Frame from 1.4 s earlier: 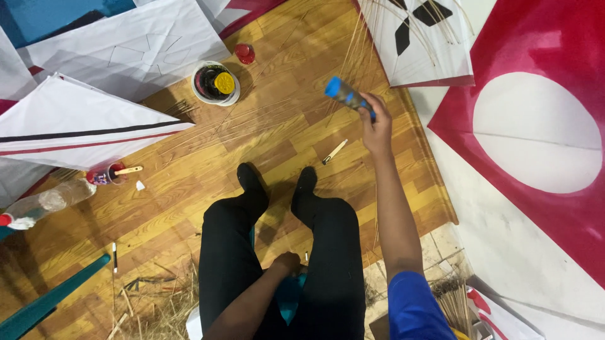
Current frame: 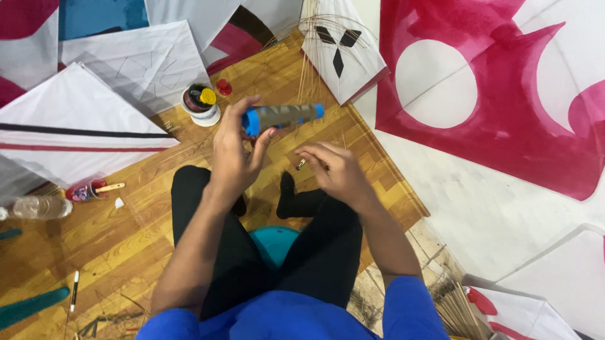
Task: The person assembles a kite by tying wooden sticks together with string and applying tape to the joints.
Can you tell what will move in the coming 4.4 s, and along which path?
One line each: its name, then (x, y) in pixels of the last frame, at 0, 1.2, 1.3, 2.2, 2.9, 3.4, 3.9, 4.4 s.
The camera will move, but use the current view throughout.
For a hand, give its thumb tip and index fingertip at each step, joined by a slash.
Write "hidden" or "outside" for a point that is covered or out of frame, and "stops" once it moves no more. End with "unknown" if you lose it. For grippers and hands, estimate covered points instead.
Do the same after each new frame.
blue cone spool of thread: (283, 116) (302, 189) (298, 169) (292, 163) (273, 161) (288, 189) (250, 139) (283, 165)
left hand: (277, 133)/(261, 101) (276, 202)/(274, 164) (275, 191)/(266, 155) (269, 185)/(263, 149) (266, 191)/(268, 151) (281, 202)/(274, 180) (254, 155)/(236, 122) (276, 177)/(281, 156)
right hand: (302, 150)/(295, 151) (306, 162)/(301, 155) (293, 184)/(289, 171) (287, 170)/(281, 168) (284, 181)/(280, 179) (290, 163)/(285, 166) (297, 163)/(290, 164) (305, 168)/(303, 166)

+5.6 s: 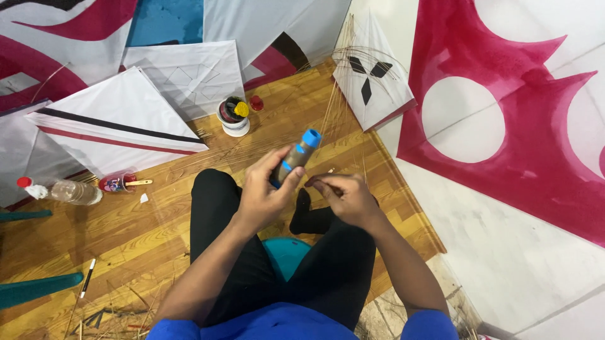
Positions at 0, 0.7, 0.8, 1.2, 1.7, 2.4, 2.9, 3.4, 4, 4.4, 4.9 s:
blue cone spool of thread: (296, 158) (317, 190) (309, 177) (310, 176) (307, 196) (312, 179) (318, 176) (334, 137) (309, 159) (301, 169) (302, 165)
thin bamboo stick: hidden hidden hidden hidden hidden hidden hidden hidden hidden (258, 128) (246, 164)
left hand: (305, 173)/(301, 146) (321, 206)/(324, 175) (315, 197)/(314, 167) (312, 187)/(310, 163) (313, 207)/(313, 184) (315, 193)/(318, 171) (302, 193)/(305, 156) (260, 189)/(245, 166) (265, 173)/(256, 160) (246, 150)/(238, 143) (247, 173)/(251, 163)
right hand: (314, 181)/(308, 185) (326, 171)/(323, 175) (326, 174)/(322, 179) (329, 190)/(325, 186) (322, 190)/(325, 187) (336, 188)/(334, 161) (328, 185)/(331, 165) (341, 139)/(348, 128) (312, 161)/(312, 155) (301, 171)/(302, 165) (320, 177)/(327, 167)

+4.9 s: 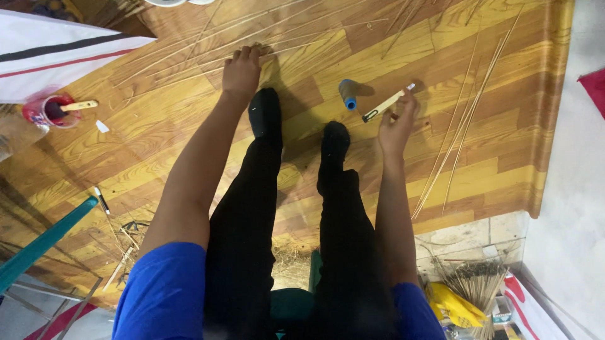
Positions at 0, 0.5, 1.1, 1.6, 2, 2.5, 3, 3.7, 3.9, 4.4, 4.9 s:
cream utility knife: (389, 102) (399, 113) (387, 161) (385, 160) (391, 163) (480, 275) outside outside outside outside outside
thin bamboo stick: (244, 59) (240, 81) (259, 84) (260, 85) (255, 82) (285, 252) outside outside outside outside outside
left hand: (251, 72)/(254, 50) (253, 85)/(251, 72) (261, 85)/(262, 75) (263, 87)/(263, 81) (262, 79)/(264, 75) (288, 264)/(297, 249) outside outside outside outside outside
right hand: (384, 107)/(405, 87) (394, 111)/(411, 103) (384, 160)/(390, 156) (380, 163)/(384, 158) (383, 170)/(384, 162) (470, 290)/(475, 269) outside outside outside outside outside

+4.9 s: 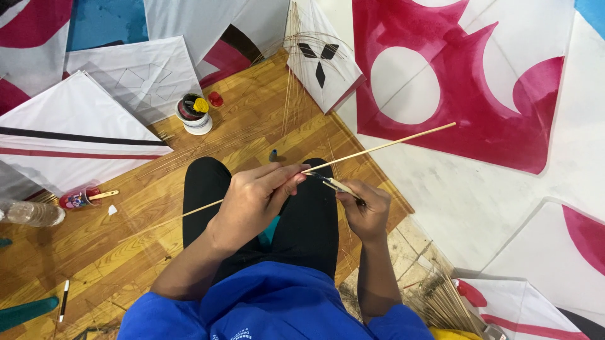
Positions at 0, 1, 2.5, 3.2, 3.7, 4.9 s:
cream utility knife: (338, 186) (344, 187) (328, 185) (333, 187) (331, 189) (327, 190)
right hand: (335, 189)/(336, 187) (338, 193)/(339, 178) (334, 192)/(329, 175) (336, 195)/(331, 178) (335, 196)/(331, 181) (330, 198)/(325, 185)

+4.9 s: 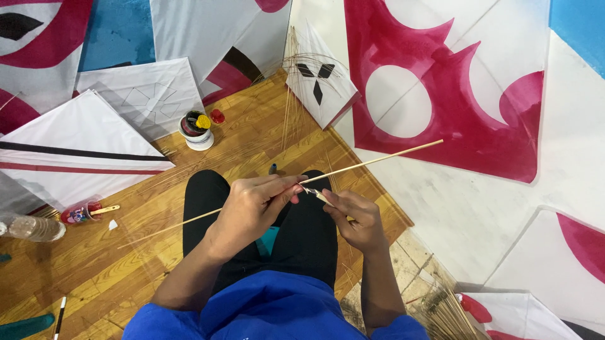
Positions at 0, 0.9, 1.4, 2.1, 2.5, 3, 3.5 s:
cream utility knife: (323, 197) (331, 196) (321, 194) (322, 196) (326, 197) (345, 197) (323, 199)
right hand: (327, 206)/(322, 192) (332, 203)/(328, 188) (330, 204)/(325, 192) (330, 205)/(324, 193) (331, 206)/(325, 189) (345, 206)/(345, 185) (330, 207)/(324, 196)

